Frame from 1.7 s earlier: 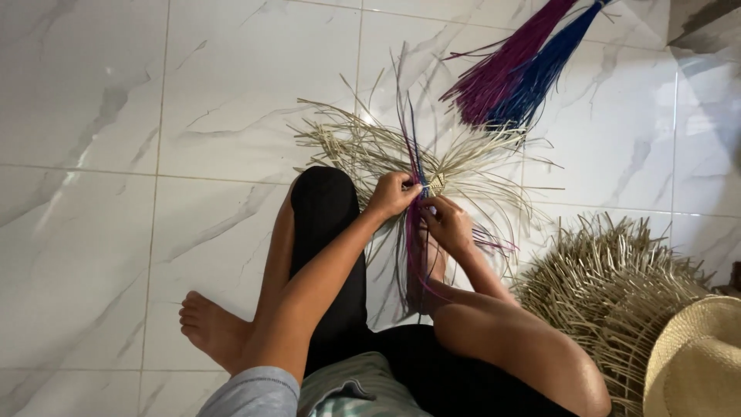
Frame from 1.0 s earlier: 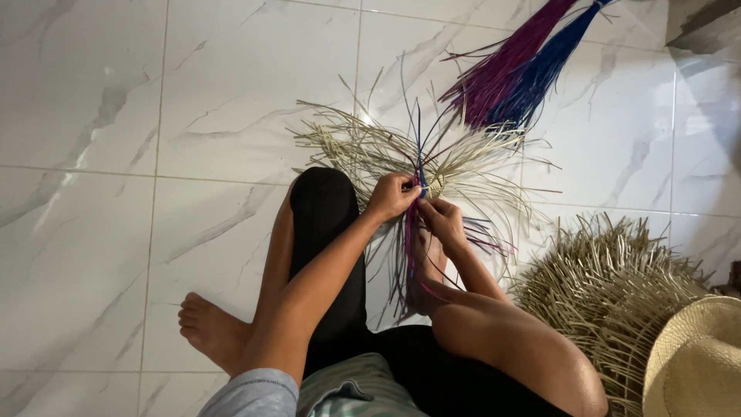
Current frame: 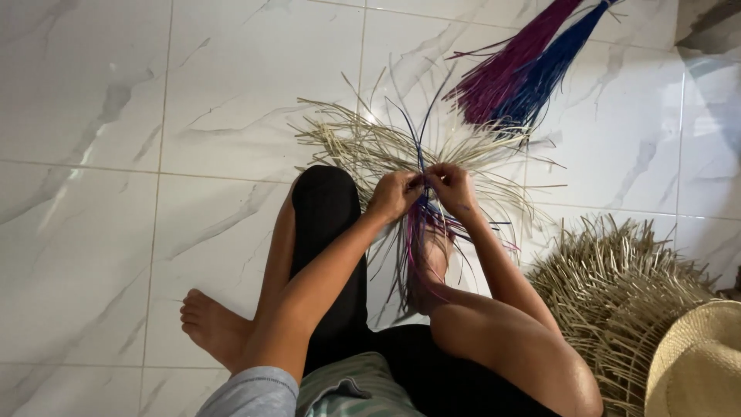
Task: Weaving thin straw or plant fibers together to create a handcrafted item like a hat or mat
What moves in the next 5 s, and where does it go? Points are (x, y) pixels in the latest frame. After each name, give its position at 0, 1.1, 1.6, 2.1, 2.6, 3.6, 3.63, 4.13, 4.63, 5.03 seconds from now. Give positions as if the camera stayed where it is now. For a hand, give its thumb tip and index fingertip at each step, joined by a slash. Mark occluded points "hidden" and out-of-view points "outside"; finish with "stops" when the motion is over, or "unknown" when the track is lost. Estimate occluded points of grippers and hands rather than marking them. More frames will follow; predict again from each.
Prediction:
right hand: (428, 179)/(426, 175) (425, 192)/(427, 190) (520, 170)/(516, 165) (477, 168)/(473, 150) (422, 187)/(420, 182) (425, 202)/(422, 202) (424, 198)/(423, 198) (662, 220)/(653, 222) (464, 166)/(464, 156) (423, 178)/(424, 174)

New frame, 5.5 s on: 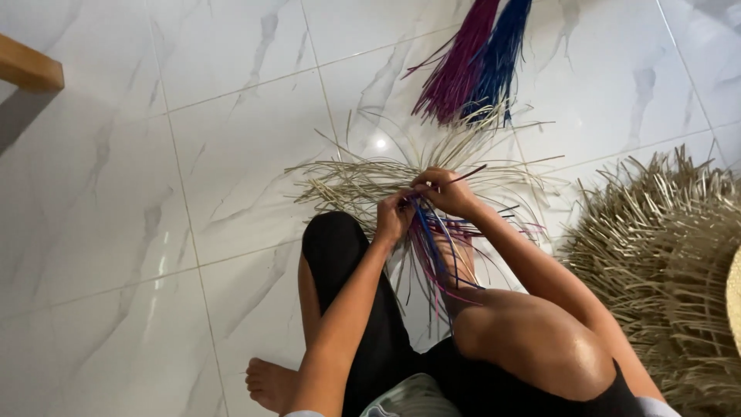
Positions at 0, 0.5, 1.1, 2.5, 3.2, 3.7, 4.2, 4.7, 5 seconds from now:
left hand: (409, 205)/(417, 197) (410, 204)/(414, 205) (418, 197)/(409, 213) (417, 197)/(409, 204) (417, 180)/(406, 194) (387, 146)/(386, 170) (426, 199)/(417, 208) (428, 202)/(423, 203) (434, 204)/(428, 207)
right hand: (416, 189)/(414, 186) (421, 191)/(422, 187) (430, 214)/(431, 211) (429, 209)/(422, 213) (411, 239)/(433, 219) (524, 278)/(521, 269) (422, 182)/(427, 181) (416, 197)/(419, 193) (415, 182)/(417, 178)

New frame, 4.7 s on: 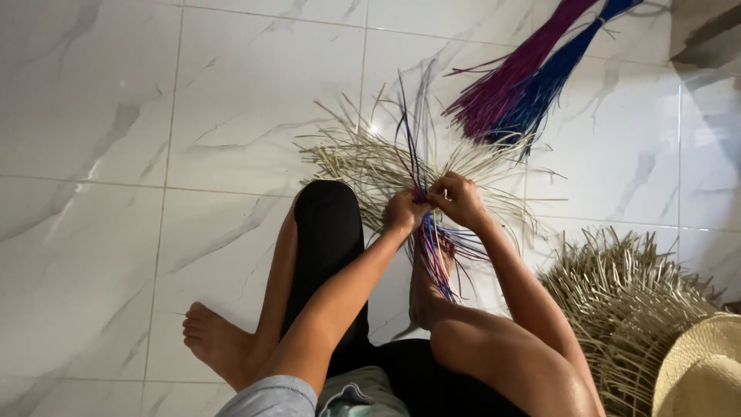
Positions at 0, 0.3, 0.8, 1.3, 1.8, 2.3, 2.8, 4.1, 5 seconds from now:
straw weaving with purple and blue strands: (430, 200) (430, 200) (432, 203) (433, 203) (417, 210) (438, 199) (436, 198) stops
left hand: (435, 205)/(427, 204) (443, 208)/(431, 209) (438, 205)/(426, 209) (438, 191)/(431, 197) (416, 193)/(408, 192) (433, 198)/(419, 193) (428, 201)/(426, 197) (429, 196)/(429, 195) (428, 195)/(428, 193)
right hand: (428, 196)/(432, 193) (430, 182)/(433, 178) (438, 201)/(437, 198) (438, 191)/(441, 186) (393, 201)/(387, 187) (449, 204)/(448, 214) (443, 205)/(445, 213) (428, 224)/(419, 219) (428, 200)/(430, 202)

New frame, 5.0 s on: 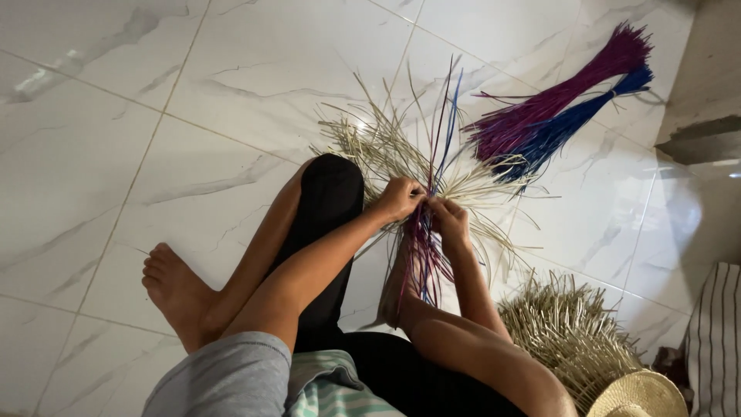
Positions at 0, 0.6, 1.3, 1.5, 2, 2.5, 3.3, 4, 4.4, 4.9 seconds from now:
right hand: (430, 202)/(429, 205) (430, 192)/(431, 189) (426, 210)/(423, 216) (437, 197)/(435, 203) (432, 196)/(436, 193) (428, 218)/(427, 216) (424, 217)/(425, 220) (441, 198)/(439, 202) (434, 197)/(438, 196) (434, 198)/(437, 196)

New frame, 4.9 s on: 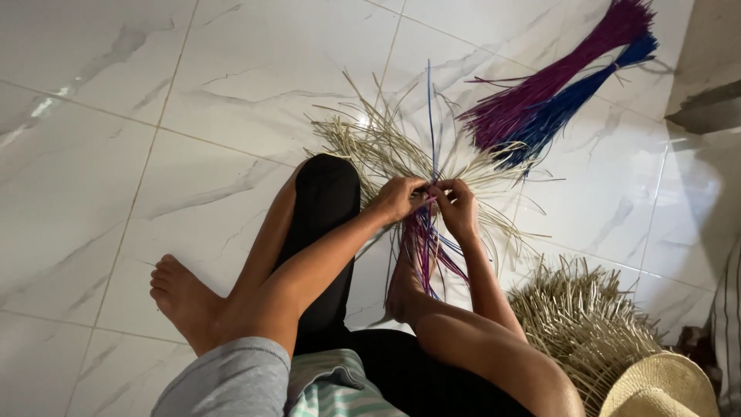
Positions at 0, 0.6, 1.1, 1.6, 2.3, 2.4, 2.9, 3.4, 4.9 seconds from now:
left hand: (427, 197)/(431, 190) (426, 194)/(425, 192) (425, 198)/(423, 198) (427, 199)/(425, 196) (426, 197)/(425, 194) (426, 198)/(423, 196) (427, 202)/(421, 203) stops
right hand: (432, 190)/(435, 188) (431, 210)/(430, 207) (427, 211)/(424, 215) (441, 185)/(441, 183) (431, 201)/(434, 200) (430, 210)/(431, 208) (433, 192)/(432, 188) (436, 188)/(441, 186) (429, 215)/(430, 217)

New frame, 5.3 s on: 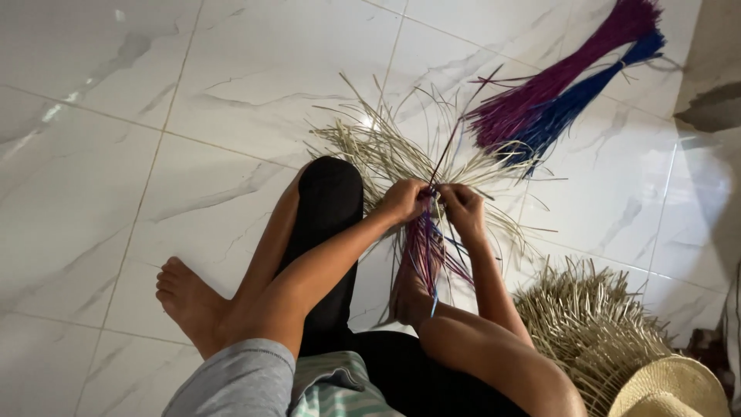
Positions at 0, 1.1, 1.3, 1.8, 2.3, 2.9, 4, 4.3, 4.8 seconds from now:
straw weaving with purple and blue strands: (433, 197) (430, 195) (431, 195) (429, 197) (426, 198) (423, 202) (421, 207) (423, 205) (430, 205)
right hand: (441, 188)/(441, 192) (437, 222)/(437, 216) (437, 214)/(439, 216) (448, 180)/(445, 183) (431, 219)/(430, 215) (426, 179)/(422, 172) (429, 201)/(426, 195) (436, 200)/(435, 194) (415, 204)/(411, 190)

